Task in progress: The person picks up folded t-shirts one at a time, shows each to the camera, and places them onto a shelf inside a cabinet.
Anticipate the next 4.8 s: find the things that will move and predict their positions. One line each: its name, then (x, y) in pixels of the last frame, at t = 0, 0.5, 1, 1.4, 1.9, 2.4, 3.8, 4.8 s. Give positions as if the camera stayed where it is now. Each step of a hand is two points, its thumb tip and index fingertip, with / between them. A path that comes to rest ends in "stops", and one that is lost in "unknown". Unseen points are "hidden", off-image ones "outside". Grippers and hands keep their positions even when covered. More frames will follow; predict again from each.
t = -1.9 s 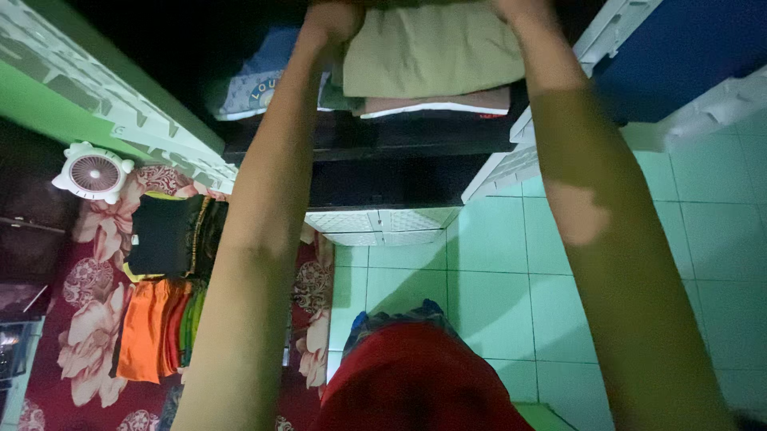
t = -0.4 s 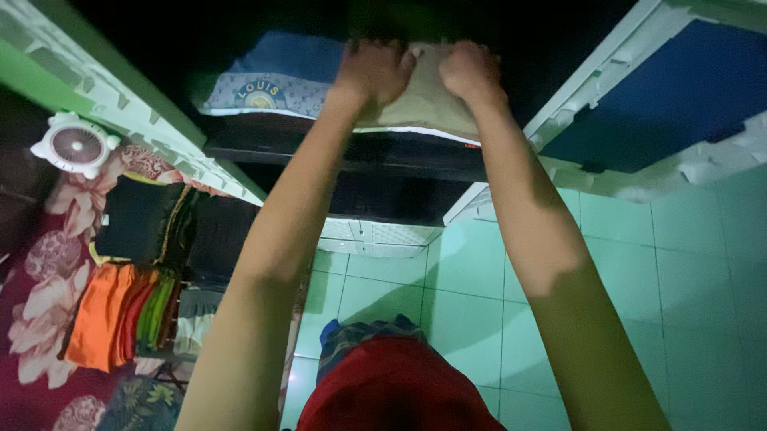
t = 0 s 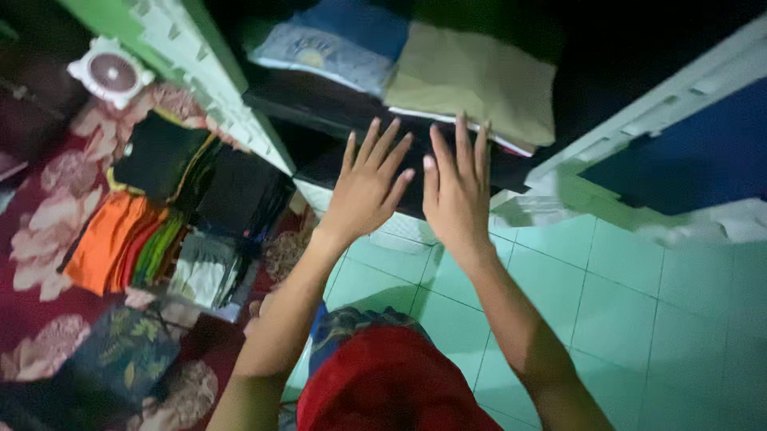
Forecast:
black folded t-shirt with brown patterned band: (159, 156) (159, 156) (159, 156) (159, 156) (159, 156) (159, 156) outside (3, 309)
left hand: (408, 175)/(405, 133) (230, 257)/(214, 230) (140, 308)/(125, 284) (115, 310)/(99, 289) (139, 272)/(128, 255) (155, 231)/(147, 221) (19, 300)/(31, 278) outside/(9, 307)
right hand: (426, 164)/(432, 131) (273, 253)/(270, 228) (158, 288)/(158, 265) (147, 288)/(151, 267) (168, 249)/(175, 229) (213, 203)/(219, 204) (61, 302)/(77, 308) (99, 248)/(89, 254)

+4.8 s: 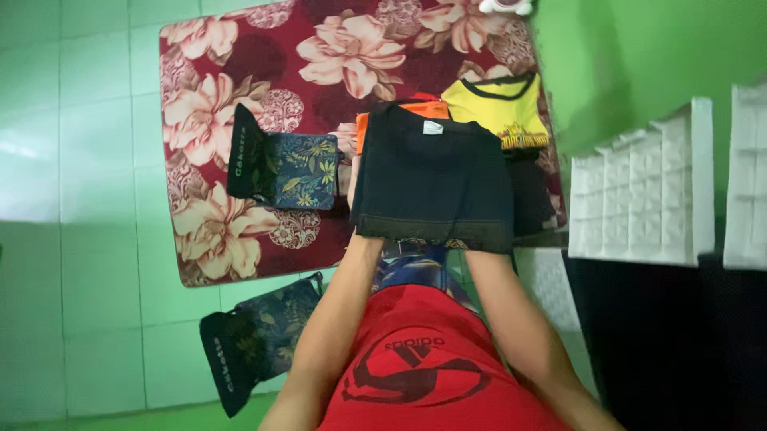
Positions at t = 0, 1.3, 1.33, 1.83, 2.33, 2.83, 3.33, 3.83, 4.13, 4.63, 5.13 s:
black folded t-shirt with brown patterned band: (431, 177) (680, 363) (684, 368) outside outside outside outside outside outside stops
left hand: (363, 161)/(394, 144) (664, 310)/(683, 311) (675, 317)/(691, 318) outside outside outside outside outside outside outside outside
right hand: (486, 165)/(464, 152) outside/(762, 401) outside/(763, 406) outside outside outside outside outside outside outside outside

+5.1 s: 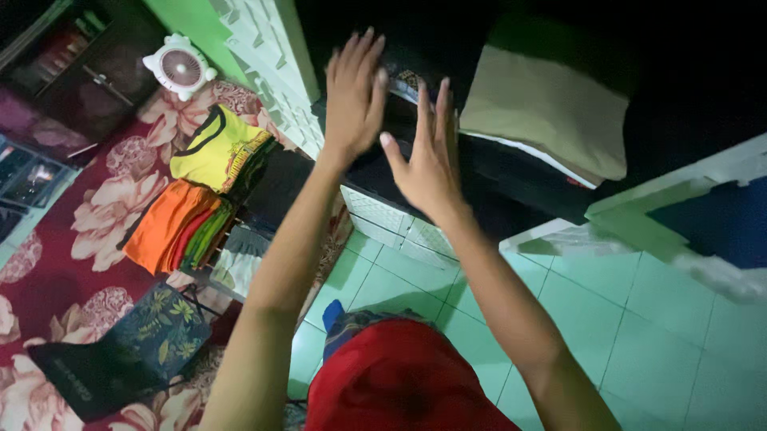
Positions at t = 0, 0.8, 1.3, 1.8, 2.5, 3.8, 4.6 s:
yellow folded t-shirt with black collar: (221, 150) (221, 150) (221, 150) (221, 150) (221, 150) (218, 142) (30, 253)
left hand: (381, 74)/(379, 38) (296, 264)/(285, 245) (203, 290)/(190, 274) (175, 277)/(164, 264) (203, 217)/(193, 208) (190, 207)/(186, 203) (7, 271)/(26, 252)
right hand: (384, 139)/(422, 86) (306, 272)/(313, 230) (242, 277)/(249, 243) (220, 240)/(231, 218) (244, 188)/(250, 193) (227, 135)/(236, 141) (160, 266)/(169, 267)

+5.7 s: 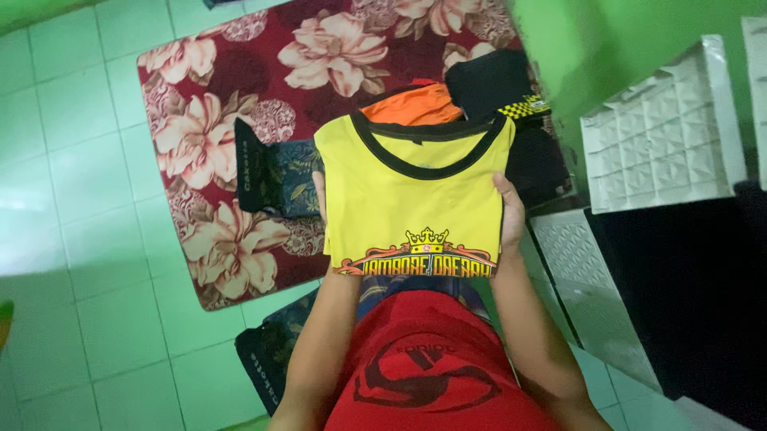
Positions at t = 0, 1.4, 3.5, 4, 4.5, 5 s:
yellow folded t-shirt with black collar: (413, 198) outside outside outside outside outside
left hand: (320, 173)/(363, 149) (669, 360)/(695, 357) outside outside outside outside
right hand: (498, 175)/(468, 163) outside unknown

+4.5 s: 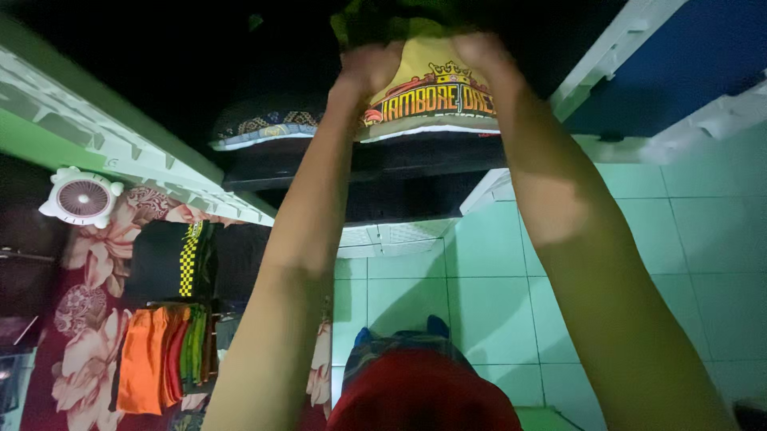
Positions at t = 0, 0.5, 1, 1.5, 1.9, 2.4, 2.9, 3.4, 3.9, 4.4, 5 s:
black folded t-shirt with yellow checkered stripe: (165, 260) (165, 260) (165, 260) (165, 260) (165, 260) (165, 260) (165, 260) (165, 260) (165, 260) (165, 260) (199, 294)
left hand: (401, 36)/(389, 37) (405, 44)/(396, 39) (427, 128)/(442, 82) (402, 168)/(402, 121) (358, 301)/(329, 262) (274, 416)/(239, 393) outside outside (149, 409)/(125, 398) (146, 374)/(134, 369) (136, 375)/(132, 374)
right hand: (457, 33)/(466, 29) (451, 37)/(461, 39) (425, 132)/(447, 94) (397, 168)/(424, 127) (357, 297)/(369, 252) (277, 396)/(276, 361) outside/(207, 415) (186, 420)/(191, 395) (184, 354)/(194, 341) (224, 302)/(232, 303) (193, 293)/(208, 298)

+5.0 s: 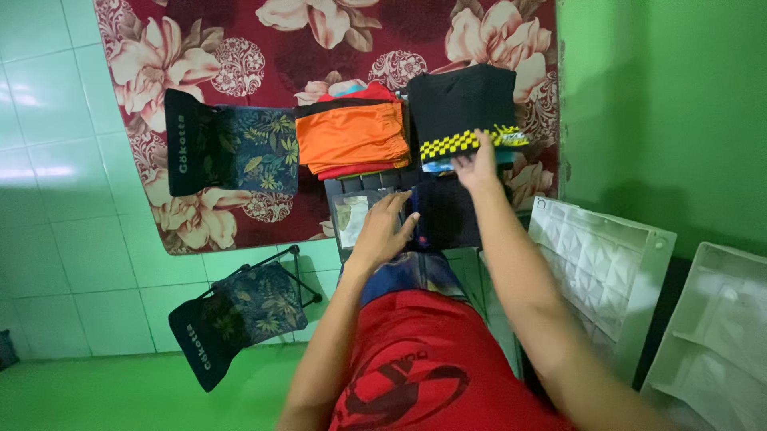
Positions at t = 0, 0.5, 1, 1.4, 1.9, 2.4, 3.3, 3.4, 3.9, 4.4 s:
black folded t-shirt with yellow checkered stripe: (465, 113) (362, 118) (215, 247) (157, 319) outside outside outside outside outside outside
left hand: (415, 216)/(407, 192) (377, 170)/(384, 158) (219, 220)/(241, 196) (201, 252)/(222, 227) (84, 390)/(85, 358) outside outside outside outside/(88, 404) (131, 379)/(142, 353)
right hand: (477, 130)/(465, 135) (433, 132)/(414, 125) (337, 247)/(332, 236) (281, 203)/(273, 203) (173, 291)/(160, 296) (84, 393)/(84, 406) (97, 394)/(99, 405) (108, 383)/(107, 396) (169, 334)/(158, 336) (193, 310)/(183, 317)

